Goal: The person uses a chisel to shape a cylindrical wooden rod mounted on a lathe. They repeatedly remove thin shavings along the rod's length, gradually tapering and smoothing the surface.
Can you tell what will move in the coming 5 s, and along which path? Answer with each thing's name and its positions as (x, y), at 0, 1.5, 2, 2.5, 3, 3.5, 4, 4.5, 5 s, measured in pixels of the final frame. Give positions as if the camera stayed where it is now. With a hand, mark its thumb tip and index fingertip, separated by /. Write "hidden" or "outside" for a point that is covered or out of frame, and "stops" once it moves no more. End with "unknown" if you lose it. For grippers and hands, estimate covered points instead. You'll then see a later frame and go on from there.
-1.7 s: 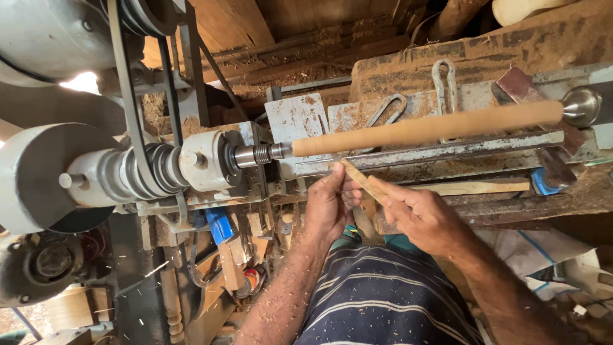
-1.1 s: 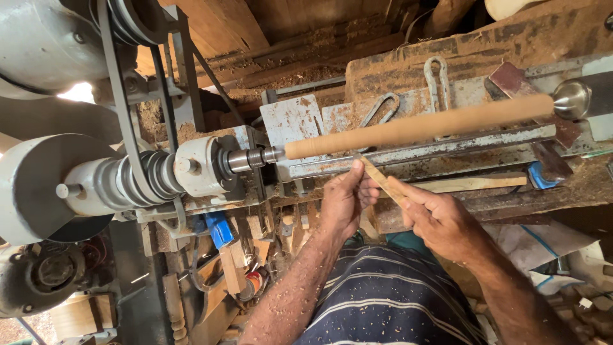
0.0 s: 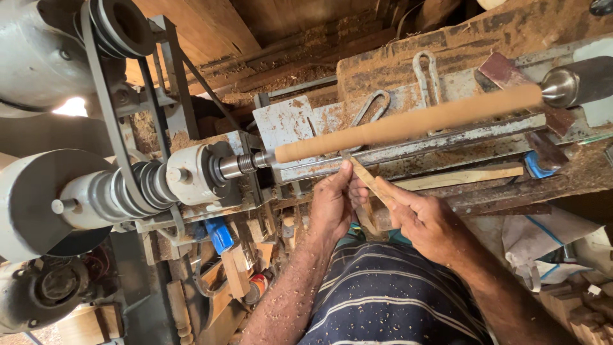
wooden-handled chisel: (369, 179) (406, 177) (395, 177) (380, 181) (359, 181) (344, 184) (337, 185) (329, 185) (364, 182)
left hand: (344, 165)/(359, 176) (384, 160)/(398, 172) (373, 161)/(386, 172) (355, 163)/(369, 175) (334, 167)/(349, 178) (316, 169)/(332, 179) (309, 172)/(325, 181) (301, 174)/(319, 180) (335, 167)/(353, 177)
right hand: (394, 208)/(383, 179) (428, 211)/(417, 180) (417, 208)/(407, 179) (402, 208)/(393, 178) (382, 207)/(371, 177) (360, 203)/(350, 178) (356, 206)/(343, 180) (355, 203)/(337, 180) (386, 203)/(373, 176)

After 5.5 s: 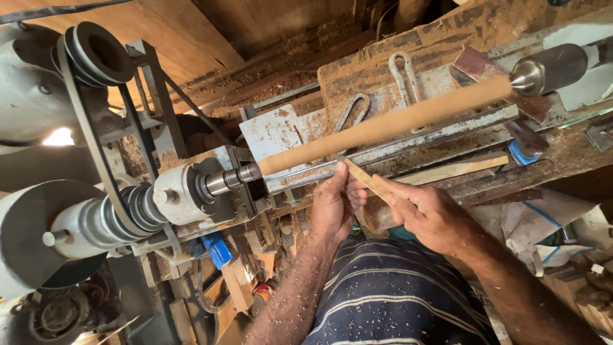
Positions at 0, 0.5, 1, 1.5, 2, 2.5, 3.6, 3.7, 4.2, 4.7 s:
wooden-handled chisel: (367, 180) (395, 176) (392, 176) (381, 178) (398, 176) (397, 175) (402, 174) (401, 174) (390, 175) (387, 175)
left hand: (338, 166)/(357, 178) (370, 159)/(386, 172) (369, 158)/(384, 171) (356, 161)/(371, 173) (376, 156)/(391, 169) (376, 156)/(390, 169) (385, 156)/(397, 172) (383, 157)/(396, 171) (372, 160)/(387, 172) (368, 159)/(381, 173)
right hand: (391, 202)/(376, 176) (417, 202)/(406, 177) (416, 204)/(404, 174) (403, 204)/(393, 174) (420, 205)/(409, 178) (417, 205)/(407, 176) (415, 204)/(408, 175) (415, 202)/(407, 174) (410, 202)/(400, 174) (404, 201)/(394, 174)

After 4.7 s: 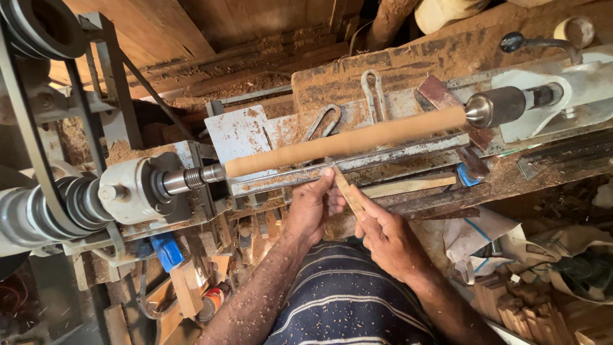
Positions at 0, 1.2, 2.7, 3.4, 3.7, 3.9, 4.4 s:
wooden-handled chisel: (346, 189) (361, 189) (353, 188) (374, 188) (369, 187) (360, 187) (342, 191)
left hand: (329, 172)/(341, 186) (340, 176)/(355, 189) (335, 173)/(347, 188) (359, 171)/(369, 185) (353, 170)/(364, 183) (343, 172)/(353, 183) (322, 175)/(332, 187)
right hand: (360, 216)/(353, 188) (385, 218)/(373, 187) (370, 217)/(363, 190) (384, 219)/(381, 192) (382, 216)/(377, 186) (374, 215)/(367, 187) (359, 219)/(350, 188)

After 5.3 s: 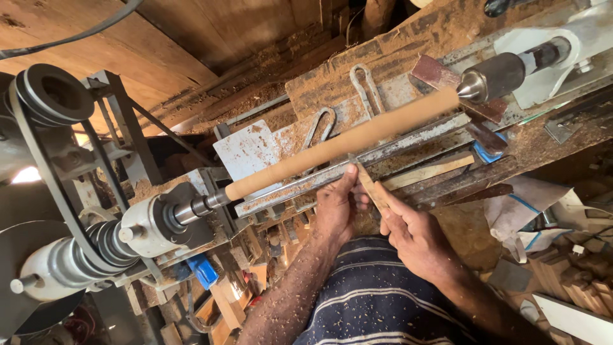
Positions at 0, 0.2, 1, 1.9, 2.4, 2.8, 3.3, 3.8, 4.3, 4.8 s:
wooden-handled chisel: (370, 186) (379, 183) (371, 182) (363, 186) (366, 186) (376, 182) (367, 184) (382, 185) (403, 179) (395, 174)
left hand: (352, 170)/(363, 179) (362, 167)/(373, 178) (350, 168)/(362, 179) (341, 172)/(353, 184) (344, 170)/(355, 181) (358, 166)/(368, 177) (346, 169)/(356, 181) (363, 169)/(373, 181) (383, 163)/(394, 174) (372, 161)/(386, 172)
right hand: (385, 214)/(378, 187) (392, 214)/(388, 187) (391, 208)/(379, 178) (383, 212)/(370, 181) (381, 212)/(373, 182) (389, 209)/(382, 179) (385, 210)/(374, 178) (397, 214)/(387, 186) (422, 205)/(410, 180) (414, 198)/(400, 172)

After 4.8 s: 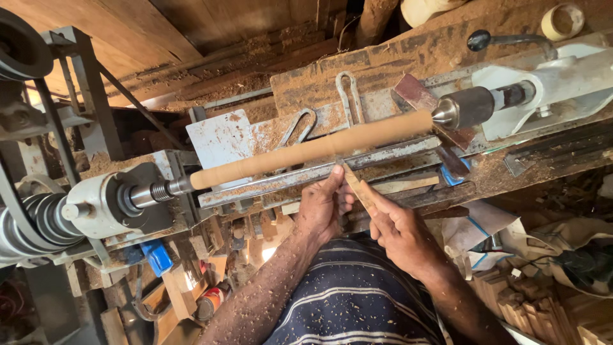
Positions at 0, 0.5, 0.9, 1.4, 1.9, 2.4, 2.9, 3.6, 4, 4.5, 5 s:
wooden-handled chisel: (357, 186) (358, 188) (363, 187) (366, 189) (363, 185) (363, 185) (385, 194) (445, 166) (448, 165) stops
left hand: (337, 170)/(350, 182) (342, 171)/(352, 184) (348, 168)/(356, 182) (349, 176)/(359, 190) (348, 168)/(358, 183) (345, 170)/(355, 182) (370, 176)/(380, 191) (431, 149)/(440, 163) stops
right hand: (372, 212)/(363, 185) (368, 215)/(364, 190) (374, 215)/(369, 189) (383, 228)/(376, 196) (374, 212)/(371, 187) (377, 213)/(372, 184) (399, 224)/(395, 197) (457, 193)/(455, 168) (460, 193)/(458, 163) (456, 189)/(456, 163) (455, 186)/(455, 161)

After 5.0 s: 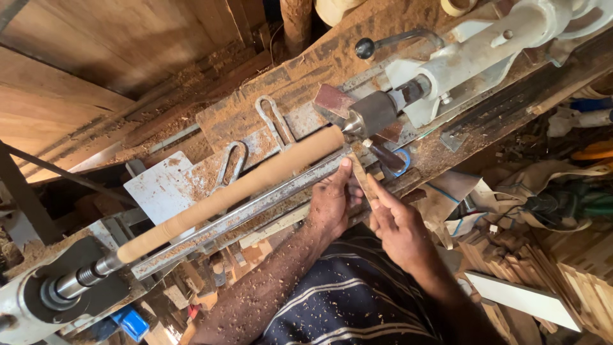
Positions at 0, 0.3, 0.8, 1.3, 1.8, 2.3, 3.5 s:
wooden-handled chisel: (362, 176) (363, 177) (362, 180) (362, 178) (365, 182) (384, 169) hidden
left hand: (347, 163)/(358, 174) (344, 165)/(355, 173) (345, 164)/(357, 175) (342, 166)/(355, 176) (346, 168)/(360, 179) (324, 215)/(338, 225) (317, 301)/(316, 295)
right hand: (371, 202)/(368, 175) (380, 201)/(370, 175) (372, 205)/(368, 178) (385, 203)/(371, 176) (382, 214)/(373, 180) (393, 185)/(392, 179) (242, 118)/(231, 98)

